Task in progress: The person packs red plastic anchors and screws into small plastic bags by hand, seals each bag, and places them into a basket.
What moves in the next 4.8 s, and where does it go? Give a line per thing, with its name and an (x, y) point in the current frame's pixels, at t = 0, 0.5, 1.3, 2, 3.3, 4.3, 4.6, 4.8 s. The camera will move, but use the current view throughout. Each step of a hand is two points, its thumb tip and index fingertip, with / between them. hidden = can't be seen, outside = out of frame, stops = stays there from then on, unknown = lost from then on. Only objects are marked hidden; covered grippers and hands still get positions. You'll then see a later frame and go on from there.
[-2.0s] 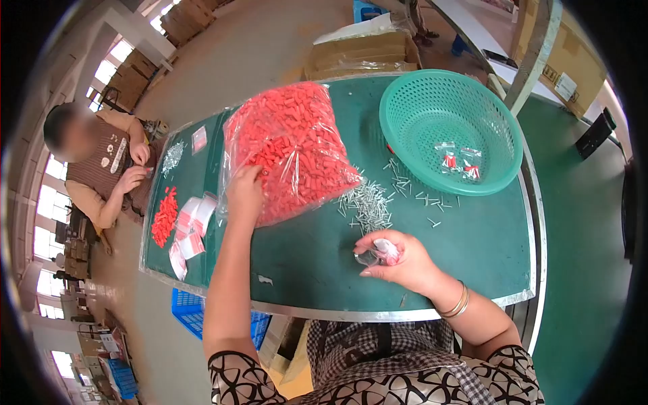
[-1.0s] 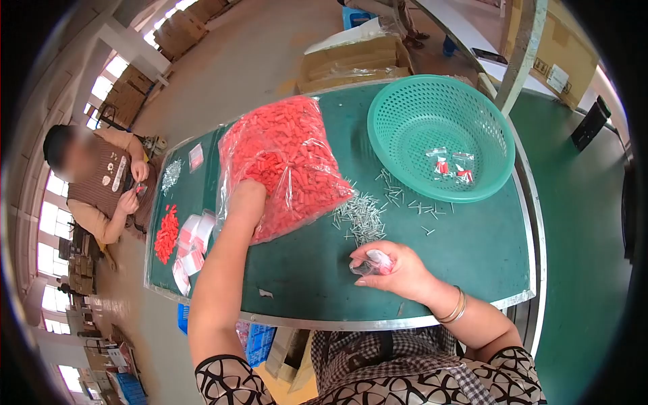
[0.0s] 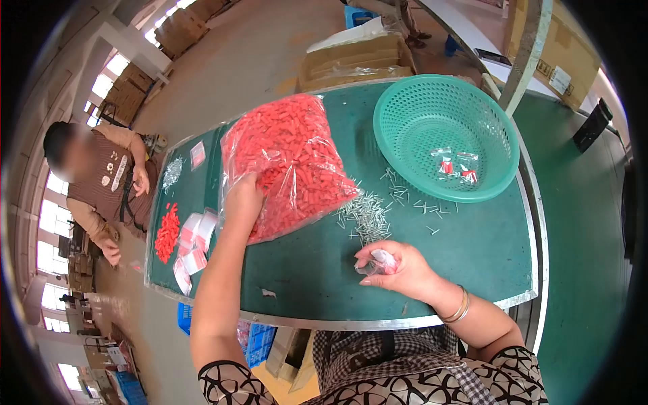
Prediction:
small clear zip bag: (369, 265) (368, 265) (370, 261) (363, 271) (399, 146) (427, 133) stops
bundle of empty zip bags: (385, 260) (385, 260) (387, 259) (393, 256) (414, 230) (402, 242) (409, 234) (407, 235)
left hand: (256, 185)/(256, 180) (262, 177)/(259, 175) (359, 270)/(361, 253) (352, 269)/(353, 265) (400, 160)/(393, 149) (381, 246)/(376, 241) (390, 260)/(386, 250) (386, 251)/(384, 248)
right hand: (365, 286)/(359, 258) (367, 284)/(360, 257) (364, 283)/(361, 252) (371, 266)/(372, 259) (397, 231)/(388, 230) (396, 230)/(389, 216) (403, 224)/(397, 210) (398, 228)/(388, 214)

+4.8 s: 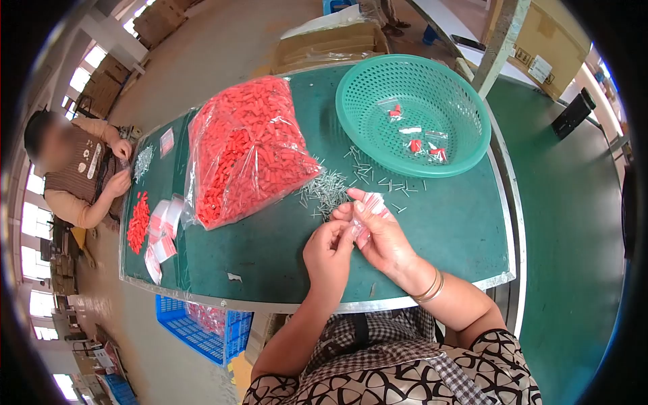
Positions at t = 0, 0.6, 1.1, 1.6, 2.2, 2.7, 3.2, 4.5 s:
small clear zip bag: (358, 225) (353, 226) (307, 214) (355, 213) (313, 220) (325, 249) (330, 245) (322, 237)
bundle of empty zip bags: (370, 212) (368, 212) (368, 213) (358, 228) (352, 223) (354, 233) stops
left hand: (349, 229)/(347, 226) (336, 229)/(336, 227) (290, 226)/(297, 226) (348, 230)/(349, 228) (297, 232)/(305, 231) (317, 242)/(319, 229) (319, 244)/(324, 240) (306, 238)/(299, 233)
right hand: (359, 203)/(350, 190) (360, 203)/(353, 197) (347, 211)/(353, 222) (328, 242)/(331, 244) (336, 226)/(327, 227) (329, 241)/(336, 242) (325, 243)/(336, 245) (331, 243)/(335, 240)

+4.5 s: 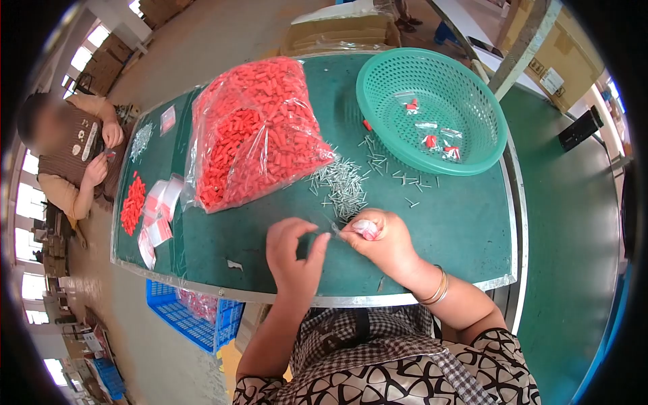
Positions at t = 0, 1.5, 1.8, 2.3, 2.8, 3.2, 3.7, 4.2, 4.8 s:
small clear zip bag: (335, 228) (333, 249) (340, 246) (340, 243) (377, 229) (380, 229) (371, 233) (370, 235) (411, 237)
bundle of empty zip bags: (366, 229) (350, 251) (355, 246) (359, 238) (397, 225) (400, 225) (388, 228) (387, 230) (428, 222)
left hand: (319, 228)/(312, 222) (328, 247)/(323, 203) (325, 244)/(320, 210) (325, 212)/(326, 209) (325, 206)/(326, 194) (330, 207)/(329, 204) (331, 209)/(331, 206) (362, 234)/(363, 224) (326, 215)/(324, 203)
right hand: (345, 234)/(349, 231) (341, 271)/(328, 240) (339, 268)/(333, 236) (341, 267)/(337, 235) (372, 254)/(373, 221) (374, 251)/(375, 222) (365, 252)/(366, 224) (364, 256)/(364, 223) (427, 249)/(402, 214)

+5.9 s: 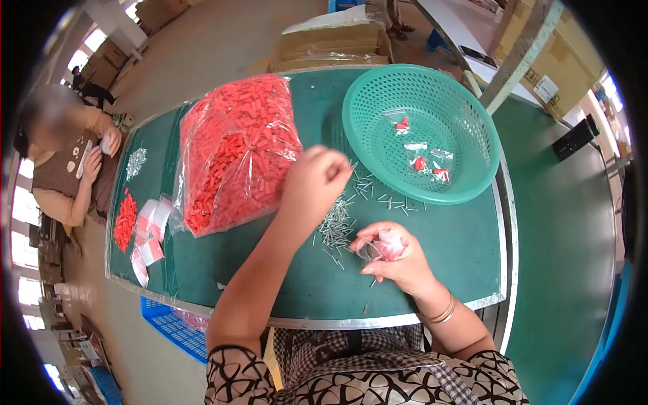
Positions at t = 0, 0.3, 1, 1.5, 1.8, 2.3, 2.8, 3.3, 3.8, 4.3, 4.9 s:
small clear zip bag: (370, 251) (360, 256) (348, 259) (355, 258) (349, 261) (339, 261) (341, 264) (339, 262) (342, 261) (358, 196) (402, 144)
bundle of empty zip bags: (392, 244) (373, 253) (366, 256) (371, 257) (367, 263) (372, 266) (371, 267) (374, 261) (379, 255) (407, 235) (395, 233)
left hand: (346, 171)/(341, 168) (331, 256)/(333, 249) (232, 178)/(236, 170) (337, 266)/(340, 253) (339, 274)/(346, 265) (333, 267)/(335, 257) (337, 270)/(337, 265) (332, 267)/(330, 262) (325, 265)/(323, 264) (344, 207)/(342, 197) (370, 252)/(366, 243)
right hand: (362, 272)/(362, 235) (347, 280)/(348, 243) (343, 283)/(341, 251) (344, 283)/(341, 247) (345, 287)/(339, 248) (350, 267)/(351, 264) (349, 271)/(351, 266) (349, 267)/(350, 263) (353, 262)/(353, 261) (385, 232)/(374, 228) (389, 224)/(379, 210)

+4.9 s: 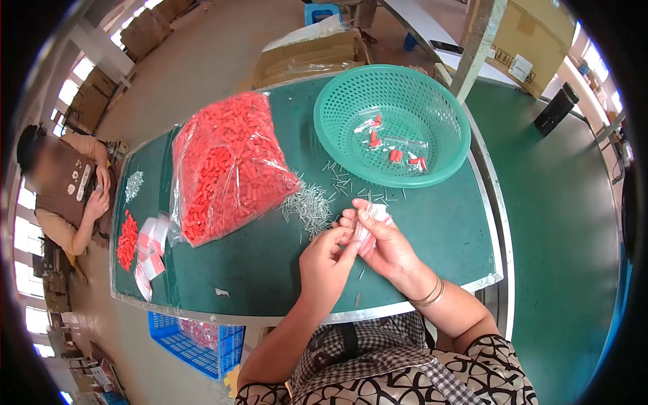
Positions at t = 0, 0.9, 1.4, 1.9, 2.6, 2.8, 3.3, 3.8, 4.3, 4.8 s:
small clear zip bag: (358, 235) (319, 233) (361, 242) (323, 235) (326, 245) (327, 248) (328, 257) (324, 256) (324, 251) (326, 248)
bundle of empty zip bags: (372, 220) (371, 226) (371, 224) (356, 235) (355, 239) (355, 241) (355, 247) (349, 244) (347, 257) (344, 248)
left hand: (352, 242)/(348, 234) (297, 237)/(300, 235) (349, 248)/(352, 244) (308, 242)/(304, 242) (319, 242)/(318, 235) (320, 244)/(321, 240) (321, 248)/(324, 246) (316, 247)/(313, 239) (322, 255)/(320, 254) (318, 254)/(315, 255)
right hand: (365, 212)/(354, 200) (360, 217)/(359, 205) (354, 228)/(351, 215) (331, 248)/(336, 239) (332, 249)/(334, 249) (331, 251)/(334, 251) (327, 255)/(343, 259) (329, 254)/(332, 257) (334, 260)/(332, 253) (332, 253)/(337, 249)

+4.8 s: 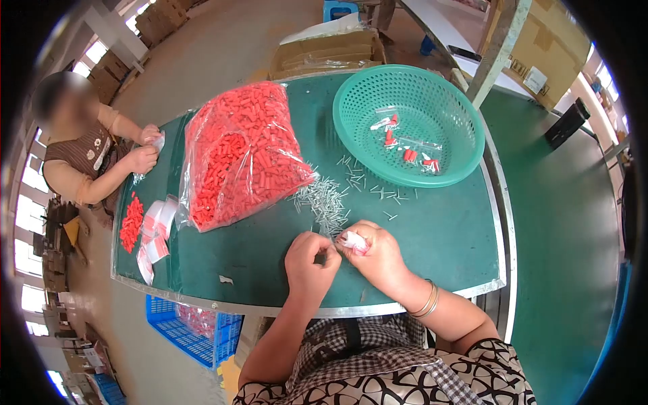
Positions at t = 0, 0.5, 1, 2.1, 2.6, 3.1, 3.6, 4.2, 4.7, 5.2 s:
small clear zip bag: (337, 241) (341, 240) (342, 237) (327, 253) (339, 249) (348, 238) (346, 236) (344, 244) (341, 254) (340, 250)
bundle of empty zip bags: (354, 242) (358, 245) (361, 249) (346, 261) (359, 244) (369, 235) (365, 233) (359, 239) (365, 240) (358, 245)
left hand: (328, 246)/(325, 247) (335, 242)/(335, 239) (331, 239)/(329, 236) (325, 259)/(317, 213) (297, 231)/(297, 214) (308, 214)/(310, 208) (303, 223)/(302, 219) (327, 251)/(331, 239) (207, 183)/(209, 176) (215, 178)/(217, 180)
right hand: (343, 246)/(348, 243) (346, 249)/(352, 244) (347, 250)/(355, 246) (334, 274)/(320, 240) (336, 275)/(330, 237) (343, 264)/(337, 224) (342, 258)/(337, 223) (338, 267)/(333, 230) (349, 273)/(330, 236) (339, 277)/(327, 241)

